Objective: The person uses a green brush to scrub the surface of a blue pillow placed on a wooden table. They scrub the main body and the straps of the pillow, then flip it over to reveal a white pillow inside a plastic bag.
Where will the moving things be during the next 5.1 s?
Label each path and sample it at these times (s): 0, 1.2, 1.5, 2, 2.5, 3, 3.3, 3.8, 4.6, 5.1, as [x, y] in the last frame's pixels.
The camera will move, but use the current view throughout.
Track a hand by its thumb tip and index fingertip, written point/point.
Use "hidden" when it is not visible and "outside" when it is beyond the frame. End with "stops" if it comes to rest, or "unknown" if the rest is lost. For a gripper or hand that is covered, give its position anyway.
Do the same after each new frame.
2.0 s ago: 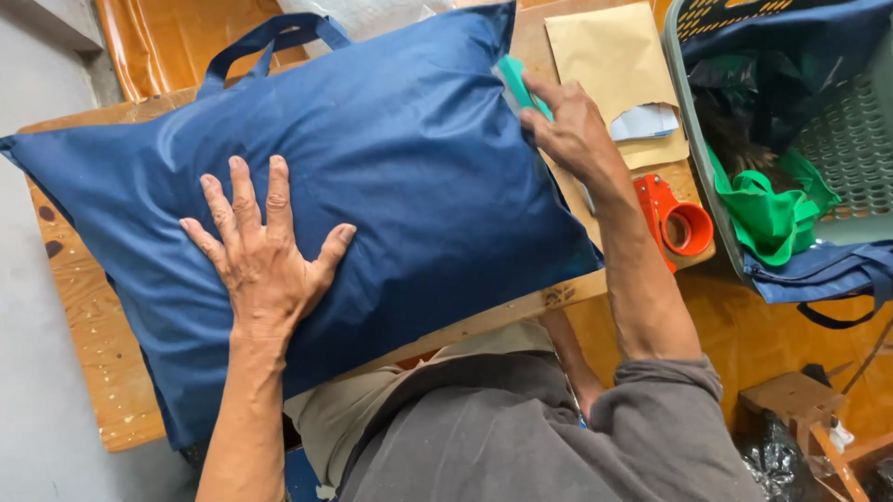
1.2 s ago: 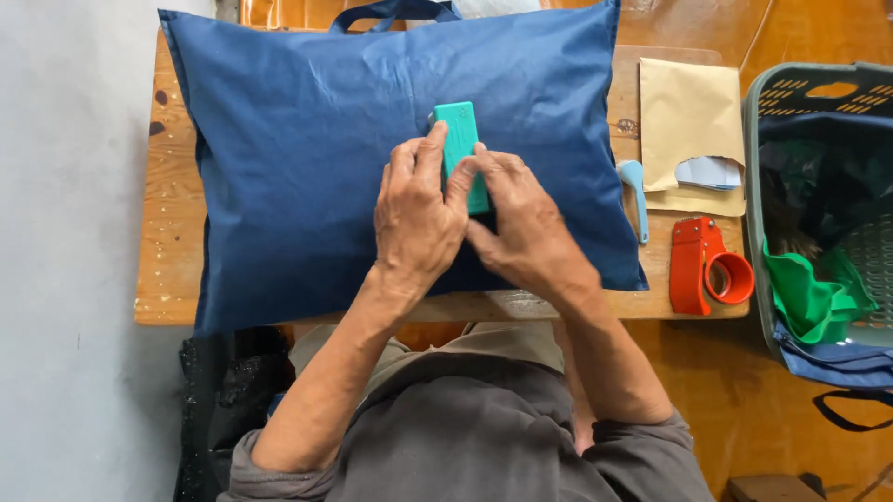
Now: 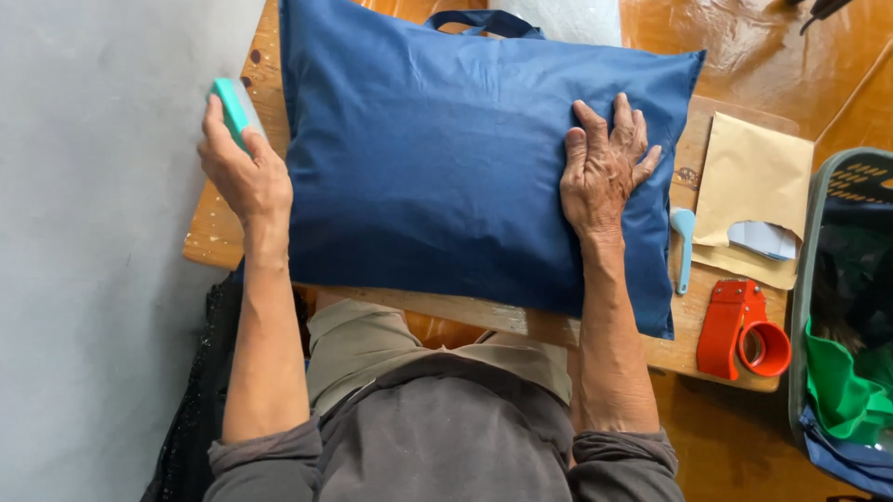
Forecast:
green scrub brush: [237, 114] [406, 16] [513, 83] [255, 54] outside [440, 27] outside outside outside [293, 41]
left hand: [247, 134]/[213, 96] [418, 58]/outside [511, 117]/[526, 69] [260, 72]/[246, 54] [272, 29]/outside [447, 63]/[452, 30] outside [320, 23]/[319, 13] [282, 9]/outside [290, 58]/[278, 41]
right hand: [575, 130]/[580, 107] [577, 141]/[577, 114] [577, 145]/[581, 116] [576, 146]/[577, 119] [573, 145]/[574, 120] [571, 147]/[575, 121] [570, 148]/[575, 121] [570, 150]/[571, 125] [574, 142]/[576, 119] [572, 143]/[575, 117]

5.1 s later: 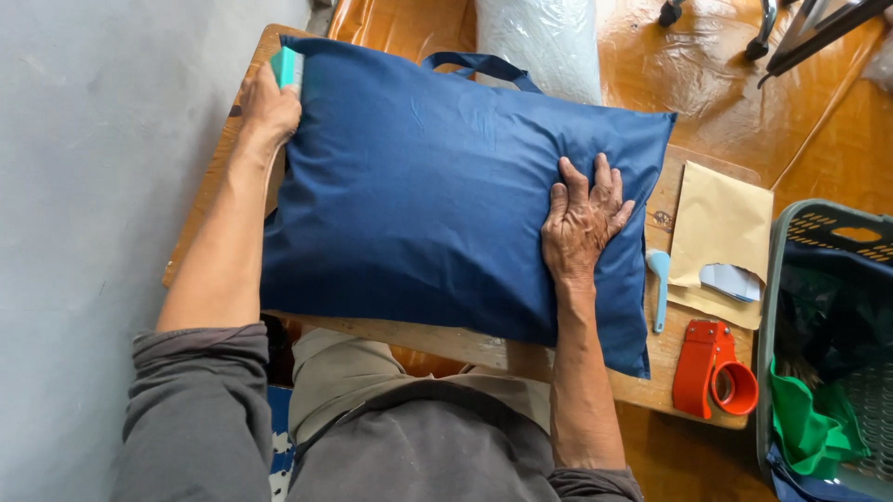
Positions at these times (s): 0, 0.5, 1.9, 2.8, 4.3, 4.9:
green scrub brush: [287, 71] [535, 208] [399, 221] [509, 283] [422, 321] [310, 275]
blue pillow bag with straps: [453, 206] [450, 187] [457, 202] stops
left hand: [284, 88]/[272, 70] [530, 238]/[539, 189] [409, 248]/[393, 206] [507, 306]/[509, 288] [435, 338]/[401, 329] [329, 281]/[299, 281]
right hand: [559, 188]/[561, 164] [569, 188]/[570, 163] [566, 184]/[568, 161] [567, 182]/[568, 160] [503, 201]/[532, 139] [499, 204]/[528, 143]

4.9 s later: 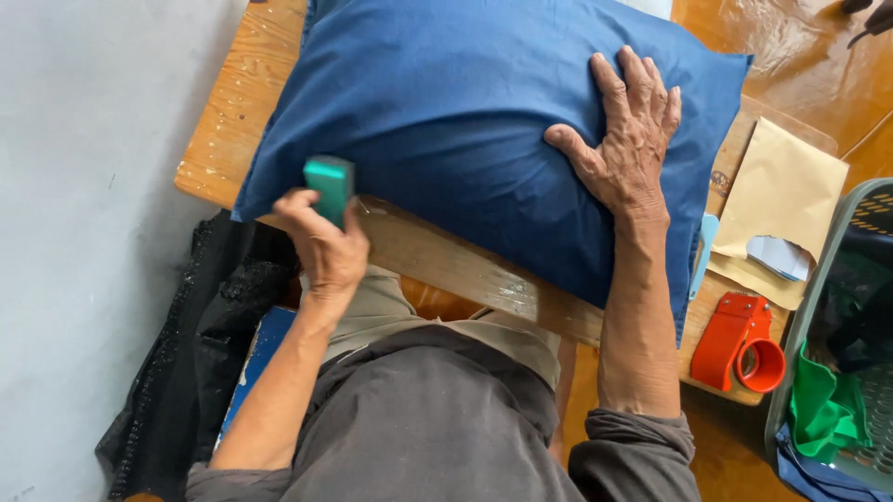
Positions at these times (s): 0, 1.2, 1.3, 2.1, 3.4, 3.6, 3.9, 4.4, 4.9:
green scrub brush: [329, 191] [281, 141] [266, 153] [229, 129] outside outside outside outside [293, 108]
left hand: [349, 201]/[317, 196] [300, 162]/[275, 146] [283, 175]/[258, 161] [234, 154]/[214, 143] outside outside outside outside [303, 129]/[278, 114]
right hand: [550, 132]/[594, 62] [532, 158]/[589, 73] [527, 164]/[591, 76] [531, 162]/[593, 78] stops

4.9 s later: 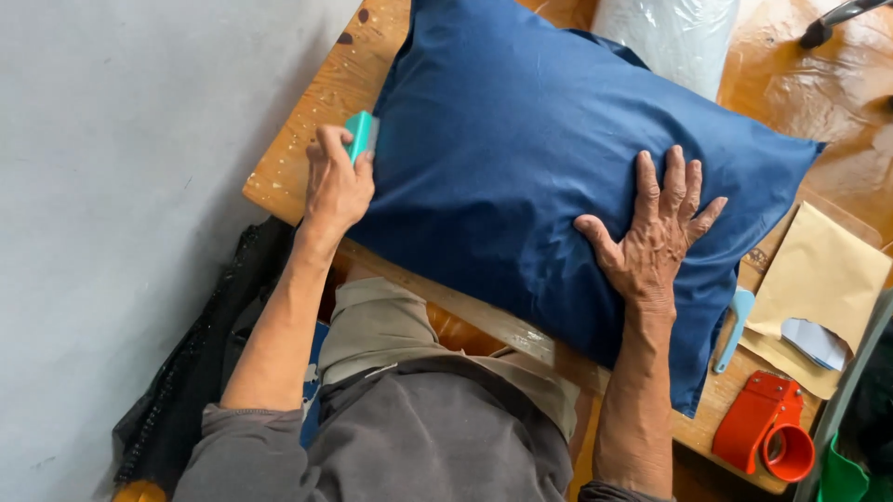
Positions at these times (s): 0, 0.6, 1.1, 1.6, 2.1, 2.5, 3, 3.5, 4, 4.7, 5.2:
green scrub brush: [360, 139] [344, 200] [314, 208] [300, 198] [527, 291] [332, 203] [477, 296] [619, 238] [660, 210] [713, 142] [718, 177]
blue pillow bag with straps: [558, 174] [550, 182] [536, 182] [536, 176] [537, 171] [557, 180] [583, 190] [565, 188] [569, 180] [571, 181] [601, 164]
left hand: [365, 158]/[346, 143] [362, 216]/[339, 208] [330, 233]/[307, 225] [319, 214]/[297, 206] [521, 308]/[501, 298] [351, 221]/[326, 210] [482, 308]/[473, 272] [521, 215]/[531, 131] [414, 154]/[385, 113] [510, 328]/[477, 285] [511, 307]/[501, 301]
right hand: [577, 219]/[644, 154] [570, 223]/[640, 157] [579, 218]/[645, 153] [581, 219]/[646, 155] [623, 204]/[649, 153] [615, 204]/[645, 157] [492, 316]/[481, 274] [608, 262]/[633, 228] [641, 229]/[684, 196] [702, 172]/[747, 126] [698, 202]/[749, 174]

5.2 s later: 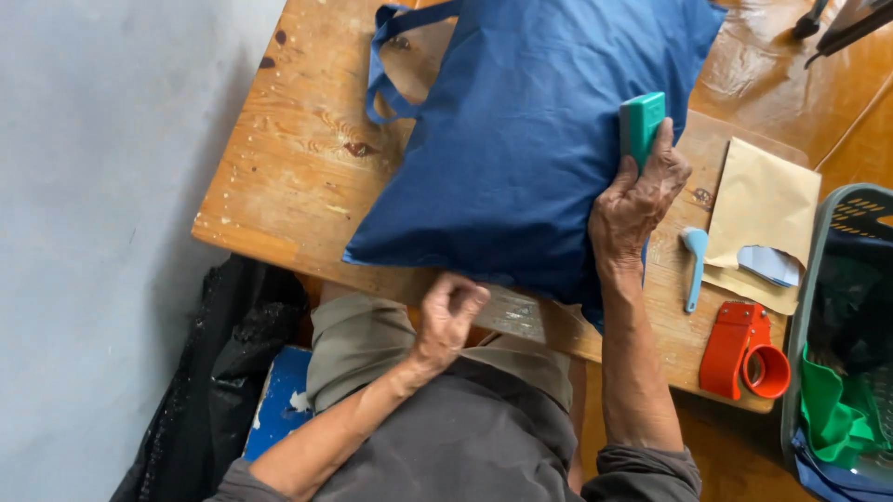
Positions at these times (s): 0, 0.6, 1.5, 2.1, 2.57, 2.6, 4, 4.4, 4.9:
green scrub brush: [643, 130] [344, 250] [389, 296] [446, 309] [439, 288] [450, 294] [561, 334] [517, 301] [563, 320]
blue pillow bag with straps: [537, 139] [534, 149] [535, 147] [531, 157] [523, 153] [521, 152] [522, 168] [507, 182] [505, 177]
left hand: [484, 294]/[474, 290] [342, 256]/[341, 261] [344, 253]/[352, 253] [346, 244]/[368, 254] [380, 261]/[391, 275] [379, 260]/[390, 274] [450, 276]/[464, 294] [480, 293]/[493, 303] [520, 309]/[530, 320]
right hand: [631, 157]/[669, 121] [358, 272]/[345, 238] [406, 321]/[387, 286] [453, 331]/[449, 300] [451, 308]/[441, 283] [461, 312]/[452, 287] [557, 353]/[573, 329] [511, 323]/[515, 299] [546, 341]/[573, 316]

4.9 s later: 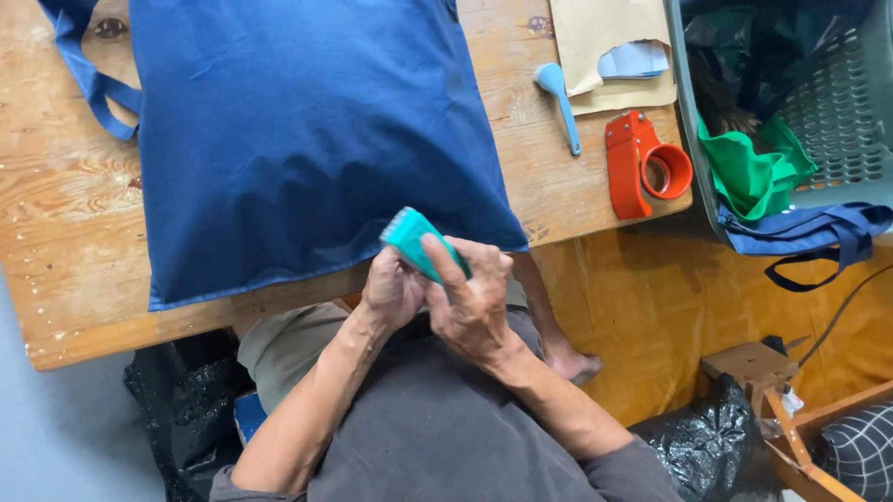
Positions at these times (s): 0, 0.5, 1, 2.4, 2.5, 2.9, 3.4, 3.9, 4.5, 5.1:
green scrub brush: [423, 245] [551, 247] [562, 251] [429, 156] [419, 150] [407, 156] [246, 319] [258, 316] [269, 295] [293, 284]
blue pillow bag with straps: [314, 119] [314, 118] [302, 106] [308, 47] [314, 41] [328, 64] [345, 75] [341, 88] [347, 81] [338, 98]
left hand: [414, 242]/[430, 247] [439, 236]/[464, 224] [451, 234]/[479, 227] [223, 76]/[146, 45] [216, 59]/[141, 28] [198, 231]/[234, 230] [271, 306]/[273, 306] [271, 304]/[284, 315] [312, 291]/[326, 292] [300, 291]/[319, 290]
right hand: [423, 273]/[424, 239] [538, 269]/[567, 239] [550, 273]/[577, 244] [418, 184]/[452, 140] [405, 178]/[442, 135] [399, 184]/[428, 136] [264, 334]/[245, 295] [282, 324]/[258, 295] [286, 315]/[258, 296] [320, 291]/[289, 280]

